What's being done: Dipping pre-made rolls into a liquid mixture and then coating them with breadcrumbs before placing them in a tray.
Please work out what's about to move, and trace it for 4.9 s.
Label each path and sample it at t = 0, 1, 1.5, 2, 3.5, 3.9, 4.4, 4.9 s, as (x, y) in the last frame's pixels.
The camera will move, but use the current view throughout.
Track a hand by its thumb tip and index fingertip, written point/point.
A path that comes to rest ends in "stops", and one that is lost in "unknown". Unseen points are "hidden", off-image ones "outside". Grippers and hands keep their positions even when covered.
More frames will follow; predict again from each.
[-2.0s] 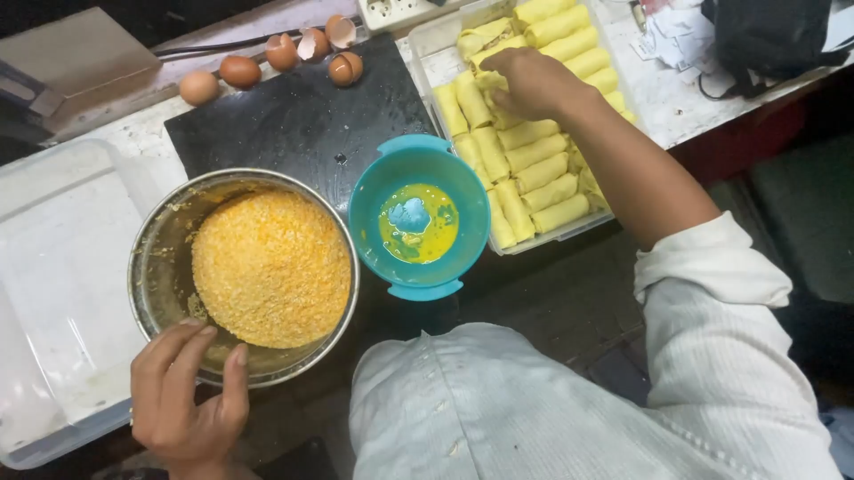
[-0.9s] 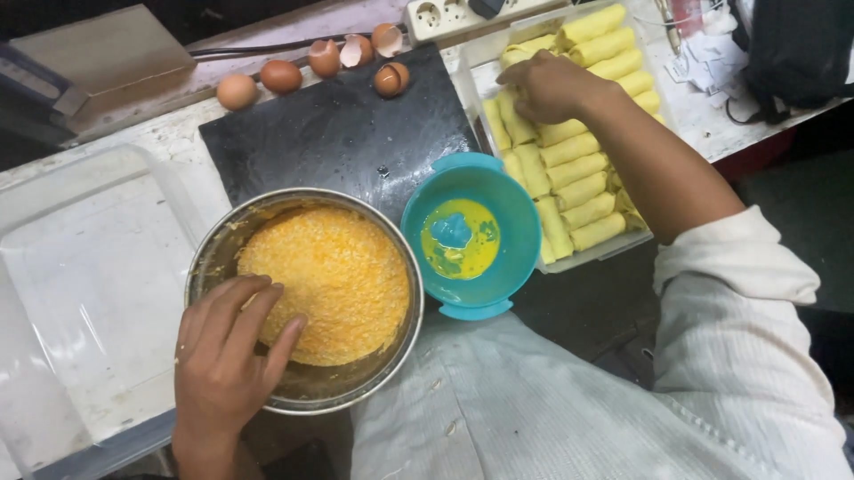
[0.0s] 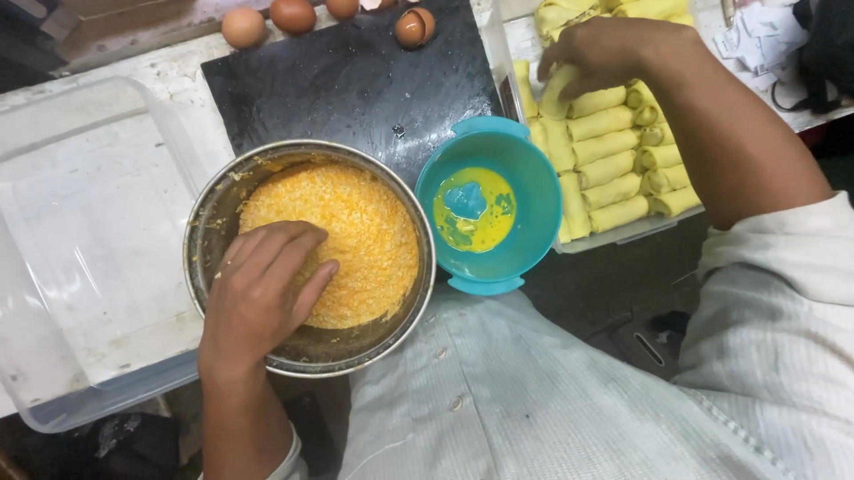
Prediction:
yellow filled roll: (558, 92) (468, 216) (471, 226) (472, 185) (467, 204) (462, 201) (462, 216) (571, 169)
left hand: (334, 262)/(322, 238) (335, 261)/(323, 234) (333, 259)/(320, 235) (332, 261)/(319, 236) (327, 261)/(313, 234) (330, 263)/(317, 233) (325, 261)/(312, 231) (282, 251)/(269, 225)
right hand: (562, 100)/(543, 79) (486, 238)/(489, 215) (490, 238)/(478, 214) (474, 221)/(471, 183) (490, 210)/(481, 181) (465, 208)/(460, 198) (454, 228)/(438, 211) (602, 163)/(575, 128)

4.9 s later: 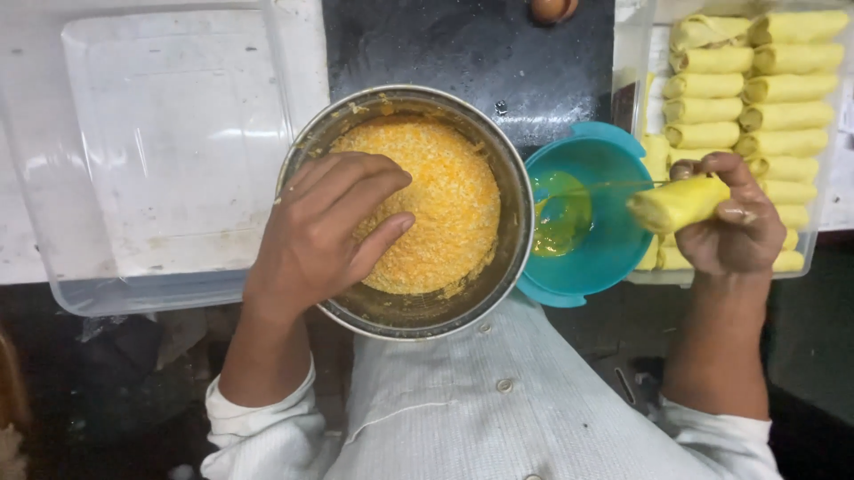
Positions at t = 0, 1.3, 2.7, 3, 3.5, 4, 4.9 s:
yellow filled roll: (681, 204) (402, 248) (434, 273) (427, 266) hidden hidden (430, 240)
left hand: (412, 213)/(405, 181) (439, 163)/(432, 171) (445, 329)/(435, 232) (477, 274)/(446, 220) (474, 228)/(460, 222) (478, 225)/(467, 218) (418, 265)/(424, 219)
right hand: (727, 210)/(709, 165) (452, 241)/(445, 235) (608, 230)/(607, 213) (605, 223)/(606, 208) (594, 225)/(593, 206) (596, 233)/(597, 214) (598, 212)/(595, 196)

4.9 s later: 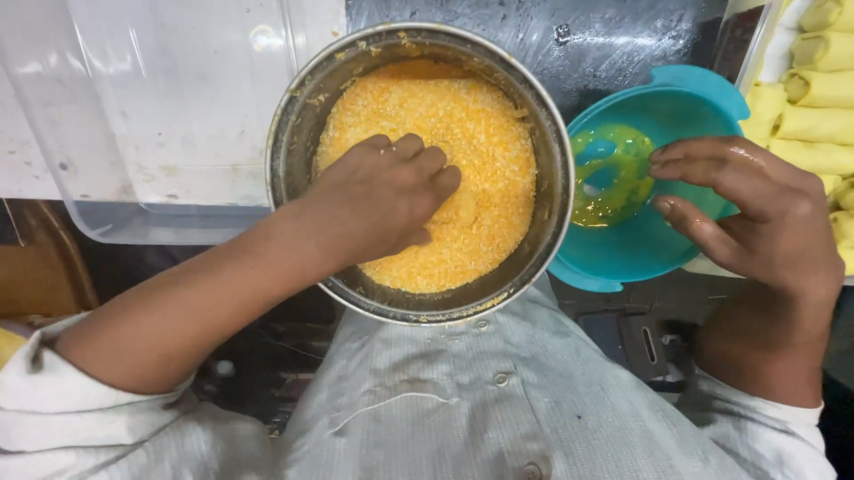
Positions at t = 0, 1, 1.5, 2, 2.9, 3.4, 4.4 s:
yellow filled roll: (447, 208) (417, 202) (417, 202) (417, 202) (347, 202) (283, 201) (291, 211)
left hand: (430, 235)/(442, 183) (298, 428)/(315, 381) (388, 388)/(420, 351) (388, 420)/(363, 363) (403, 163)/(419, 154) (299, 235)/(252, 210) (292, 240)/(294, 198)

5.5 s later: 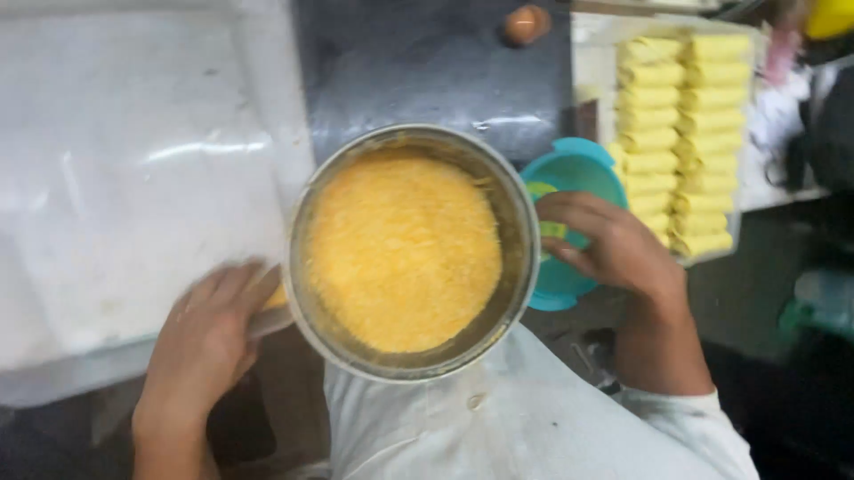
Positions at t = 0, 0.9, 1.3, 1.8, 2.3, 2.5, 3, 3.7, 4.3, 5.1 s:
yellow filled roll: (608, 110) (608, 110) (614, 99) (688, 141) (526, 235) (528, 242) (526, 249) (550, 242) (578, 219) (586, 236)
left hand: (240, 345)/(276, 271) (469, 288)/(478, 256) (465, 264)/(471, 224) (436, 254)/(440, 229) (437, 251)/(442, 225) (438, 252)/(442, 224) (440, 250)/(443, 221) (439, 251)/(442, 223) (436, 250)/(439, 223) (430, 247)/(429, 221)
right hand: (544, 246)/(535, 215) (595, 122)/(619, 76) (598, 109)/(618, 78) (673, 138)/(660, 126) (525, 258)/(535, 229) (534, 254)/(531, 230) (525, 269)/(519, 238) (559, 254)/(545, 224) (598, 238)/(574, 199) (601, 231)/(599, 219)

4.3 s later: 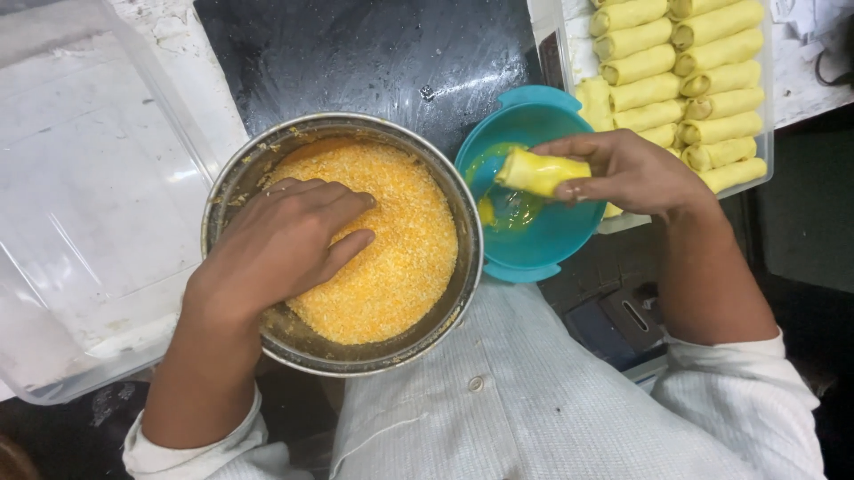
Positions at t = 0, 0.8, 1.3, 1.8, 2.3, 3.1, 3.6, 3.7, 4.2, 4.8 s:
yellow filled roll: (544, 175) (551, 193) (366, 258) (373, 267) (374, 250) (376, 221) (383, 213) (381, 217) (107, 303) (192, 304)
left hand: (365, 236)/(369, 206) (361, 233)/(362, 205) (325, 187)/(355, 148) (397, 187)/(405, 162) (405, 305)/(418, 241) (386, 266)/(392, 195) (386, 239)/(379, 194) (383, 238)/(381, 192) (133, 315)/(134, 274) (217, 286)/(213, 278)
right hand: (562, 193)/(535, 152) (560, 186)/(557, 172) (416, 293)/(370, 291) (537, 224)/(528, 219) (570, 215)/(563, 204) (588, 221)/(579, 202) (621, 97)/(613, 71) (602, 102)/(587, 68) (581, 103)/(572, 82) (623, 124)/(622, 100)

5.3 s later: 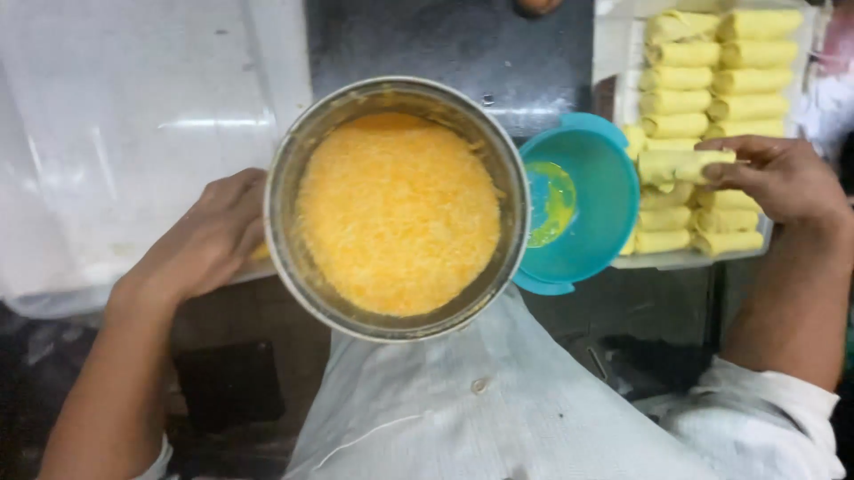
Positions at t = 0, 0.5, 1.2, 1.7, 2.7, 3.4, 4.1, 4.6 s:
yellow filled roll: (244, 226) (256, 212) hidden hidden hidden hidden hidden hidden
yellow filled roll: (685, 167) (645, 187) (541, 184) (539, 218) (525, 232) (521, 218) (538, 238) (571, 181)
right hand: (711, 174)/(705, 152) (658, 212)/(655, 175) (547, 212)/(552, 180) (543, 231)/(546, 197) (519, 232)/(521, 205) (515, 237)/(522, 192) (568, 243)/(565, 237) (567, 206)/(550, 167)

